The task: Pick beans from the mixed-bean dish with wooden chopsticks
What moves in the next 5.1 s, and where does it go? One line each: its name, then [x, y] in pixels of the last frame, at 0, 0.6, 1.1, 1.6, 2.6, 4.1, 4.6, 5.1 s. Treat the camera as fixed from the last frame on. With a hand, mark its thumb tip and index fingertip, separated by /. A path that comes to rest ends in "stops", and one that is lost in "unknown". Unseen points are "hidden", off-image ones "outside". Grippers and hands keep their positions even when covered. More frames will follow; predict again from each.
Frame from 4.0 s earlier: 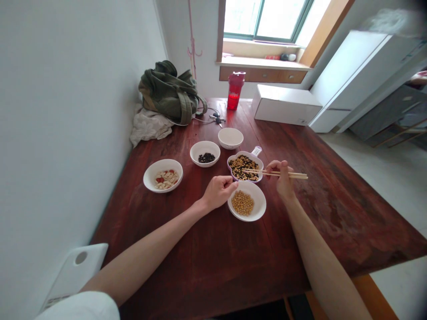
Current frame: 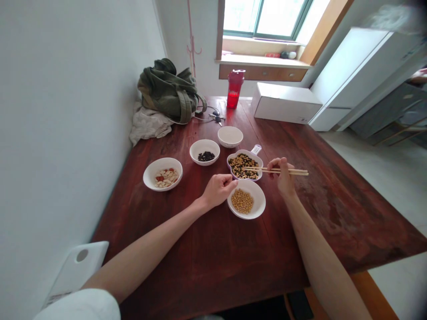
pair of wooden chopsticks: [275, 171] [280, 169] [282, 173] [278, 170] [278, 170] [275, 170] [278, 169] [285, 168]
right hand: [284, 158]/[269, 171] [294, 156]/[276, 169] [299, 153]/[284, 173] [290, 156]/[273, 170] [291, 156]/[274, 170] [285, 157]/[270, 170] [289, 156]/[273, 169] [304, 153]/[288, 169]

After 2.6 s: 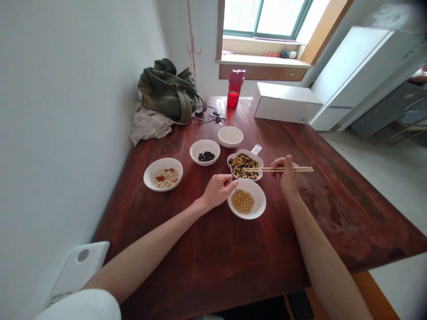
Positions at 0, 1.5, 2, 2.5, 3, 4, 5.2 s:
right hand: [291, 156]/[274, 169] [285, 157]/[270, 170] [290, 156]/[273, 169] [304, 153]/[288, 169] [300, 152]/[283, 169] [288, 156]/[272, 169] [286, 156]/[272, 170]

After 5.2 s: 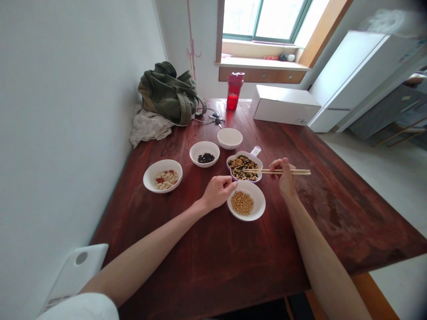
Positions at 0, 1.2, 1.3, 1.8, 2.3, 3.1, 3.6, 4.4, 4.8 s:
right hand: [286, 158]/[271, 172] [293, 156]/[277, 170] [299, 156]/[282, 170] [294, 155]/[279, 173] [280, 159]/[267, 171] [279, 159]/[266, 172] [283, 158]/[269, 171] [294, 155]/[282, 175] [285, 158]/[270, 170]

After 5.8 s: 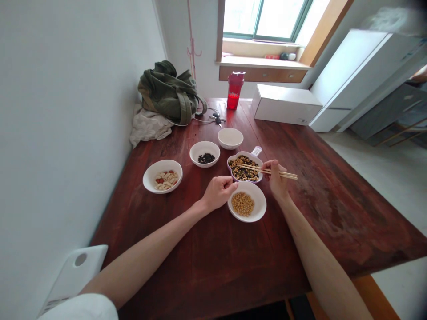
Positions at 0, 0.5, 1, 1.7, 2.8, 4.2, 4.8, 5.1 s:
pair of wooden chopsticks: [268, 172] [269, 172] [270, 172] [270, 173] [268, 172] [280, 174] [276, 170] [270, 171]
right hand: [275, 161]/[262, 171] [273, 162]/[263, 172] [277, 161]/[265, 172] [278, 163]/[265, 174] [273, 162]/[262, 173] [296, 157]/[286, 175] [291, 158]/[275, 169] [279, 160]/[266, 170]

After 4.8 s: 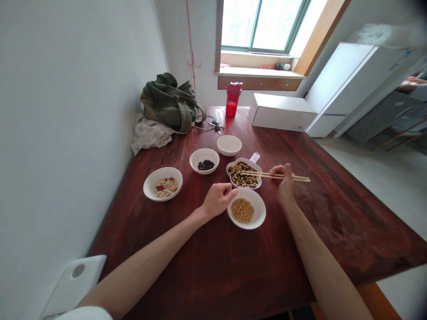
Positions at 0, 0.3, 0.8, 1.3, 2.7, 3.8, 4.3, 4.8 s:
pair of wooden chopsticks: [275, 176] [269, 177] [267, 177] [267, 178] [272, 177] [264, 178] stops
right hand: [288, 164]/[274, 175] [278, 166]/[265, 176] [276, 167]/[262, 177] [274, 167]/[262, 177] [290, 162]/[274, 178] [269, 169]/[259, 178] stops

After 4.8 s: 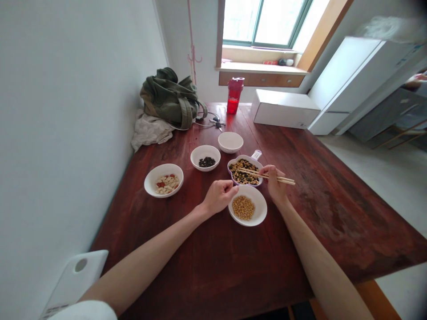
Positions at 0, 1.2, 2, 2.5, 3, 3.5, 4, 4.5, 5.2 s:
right hand: [272, 167]/[260, 175] [288, 161]/[272, 174] [278, 164]/[265, 176] [276, 164]/[263, 176] [280, 162]/[267, 174] [281, 163]/[267, 175] [276, 164]/[264, 175] [278, 163]/[266, 174] [274, 164]/[262, 175]

